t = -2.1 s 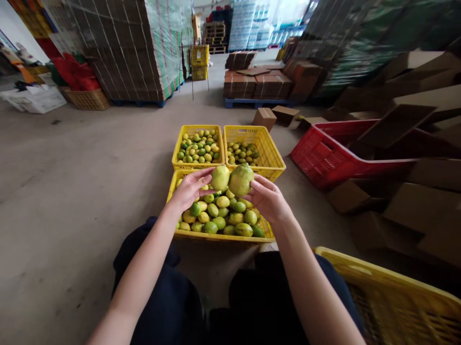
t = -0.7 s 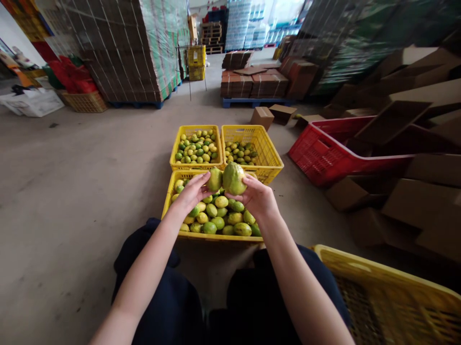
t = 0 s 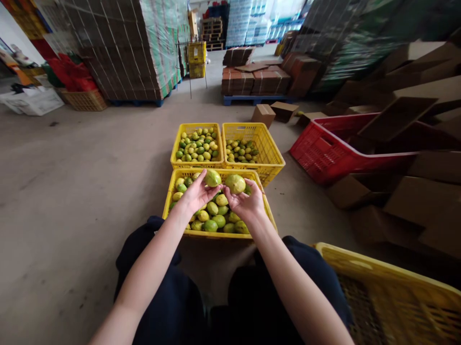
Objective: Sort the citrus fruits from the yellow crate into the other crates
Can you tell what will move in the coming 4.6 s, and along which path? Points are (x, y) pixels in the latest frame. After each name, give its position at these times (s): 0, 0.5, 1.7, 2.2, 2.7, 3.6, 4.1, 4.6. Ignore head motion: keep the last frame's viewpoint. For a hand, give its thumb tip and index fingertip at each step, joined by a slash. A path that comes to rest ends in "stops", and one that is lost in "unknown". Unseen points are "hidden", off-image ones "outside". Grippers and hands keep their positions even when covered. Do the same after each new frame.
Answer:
small yellow-green citrus fruit: (212, 178) (209, 172) (208, 174) (215, 183) (210, 183) (205, 185) (208, 184) (205, 180)
large yellow-green citrus fruit: (235, 184) (236, 176) (226, 180) (233, 184) (236, 185) (234, 192) (235, 188) (229, 188)
left hand: (207, 169)/(217, 176) (219, 176)/(208, 167) (205, 165)/(208, 171) (228, 184)/(222, 179) (205, 174)/(214, 175) (204, 171)/(212, 177) (201, 178)/(210, 175) (203, 171)/(205, 172)
right hand: (242, 179)/(234, 179) (231, 181)/(246, 172) (231, 182)/(233, 172) (226, 178)/(227, 178) (240, 174)/(241, 177) (236, 179)/(231, 180) (236, 177)/(233, 178) (230, 179)/(237, 178)

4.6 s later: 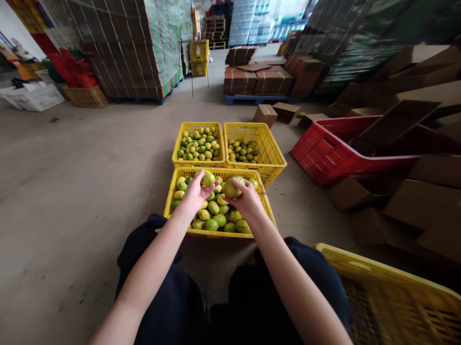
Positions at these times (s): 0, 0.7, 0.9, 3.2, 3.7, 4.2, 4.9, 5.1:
large yellow-green citrus fruit: (232, 188) (237, 178) (235, 185) (231, 209) (253, 170) hidden hidden hidden
left hand: (205, 170)/(208, 171) (214, 169)/(209, 162) (205, 166)/(215, 170) (201, 201)/(195, 202) (191, 210)/(185, 207) (191, 210)/(184, 206) (200, 199)/(186, 200) (195, 202)/(190, 201)
right hand: (233, 178)/(239, 177) (228, 183)/(239, 165) (240, 176)/(233, 167) (232, 197)/(231, 198) (266, 157)/(261, 162) (227, 195)/(229, 191) (217, 187)/(217, 185) (220, 187)/(227, 177)

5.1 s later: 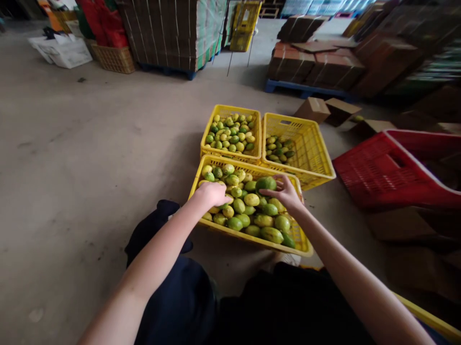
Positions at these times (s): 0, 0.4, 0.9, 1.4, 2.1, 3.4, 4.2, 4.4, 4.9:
large ridged green and yellow citrus fruit: (266, 184) (315, 206) (335, 198) (350, 205) hidden (298, 200) (296, 192) (303, 194) (308, 195)
small green citrus fruit with a pale side: (222, 203) (222, 203) (224, 201) (241, 184) (270, 191) hidden (261, 171) (273, 170) (263, 174)
left hand: (232, 201)/(224, 198) (226, 204)/(220, 200) (231, 209)/(225, 200) (248, 194)/(244, 181) (271, 175)/(287, 183) unknown
right hand: (261, 190)/(271, 180) (323, 191)/(305, 187) (353, 185)/(331, 177) (362, 185)/(347, 184) unknown

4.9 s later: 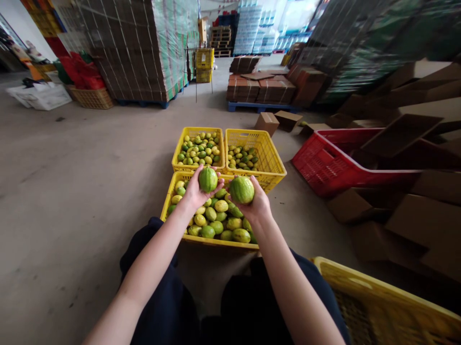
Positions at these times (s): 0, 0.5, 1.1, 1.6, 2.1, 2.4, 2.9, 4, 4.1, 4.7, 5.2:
large ridged green and yellow citrus fruit: (241, 190) (240, 193) (240, 191) (237, 193) (235, 193) (237, 193) (233, 190) (233, 176) (235, 176) (238, 187) (233, 190)
left hand: (204, 166)/(213, 169) (206, 169)/(212, 173) (197, 176)/(201, 172) (197, 169)/(202, 170) (198, 168)/(202, 169) (198, 173)/(203, 171) (198, 176)/(207, 174) (223, 184)/(213, 165) (220, 180)/(211, 164) (205, 171)/(213, 169) (199, 167)/(209, 173)
right hand: (249, 175)/(238, 176) (242, 178)/(233, 179) (244, 183)/(235, 182) (240, 180)/(232, 183) (240, 177)/(235, 181) (240, 179)/(233, 180) (239, 181)/(229, 181) (225, 184)/(240, 168) (230, 183)/(241, 169) (245, 175)/(235, 180) (239, 175)/(231, 179)

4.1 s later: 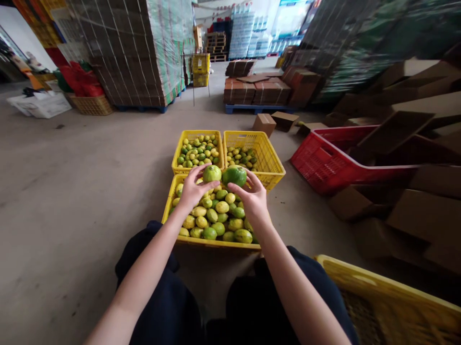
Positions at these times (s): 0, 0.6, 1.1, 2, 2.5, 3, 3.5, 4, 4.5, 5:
large ridged green and yellow citrus fruit: (235, 176) (238, 188) (234, 191) (235, 195) (232, 194) (232, 194) (227, 193) (235, 182) (236, 182) (241, 190)
small green citrus fruit with a pale side: (212, 174) (212, 181) (201, 182) (201, 185) (198, 183) (199, 186) (199, 183) (206, 174) (210, 177) (204, 185)
left hand: (220, 182)/(211, 165) (205, 173)/(213, 171) (199, 169)/(209, 174) (197, 170)/(203, 170) (198, 171)/(202, 171) (195, 178)/(199, 176) (194, 176)/(201, 173) (217, 179)/(207, 163) (222, 185)/(211, 168) (202, 172)/(214, 171)
right hand: (230, 183)/(241, 170) (244, 176)/(235, 180) (239, 176)/(231, 180) (236, 178)/(227, 182) (234, 178)/(227, 180) (236, 183)/(230, 183) (230, 185)/(229, 185) (224, 186)/(242, 171) (224, 187)/(241, 171) (250, 177)/(236, 176)

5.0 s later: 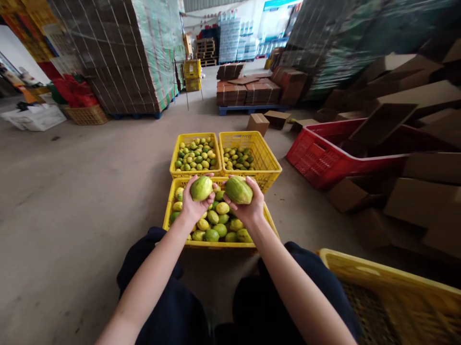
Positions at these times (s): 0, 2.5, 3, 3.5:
large ridged green and yellow citrus fruit: (238, 190) (284, 186) (233, 241) (253, 145)
left hand: (199, 175)/(211, 174) (184, 178)/(185, 183) (184, 210)/(182, 214) (186, 221)/(185, 222)
right hand: (246, 177)/(233, 177) (291, 179)/(285, 170) (232, 226)/(230, 228) (260, 146)/(256, 147)

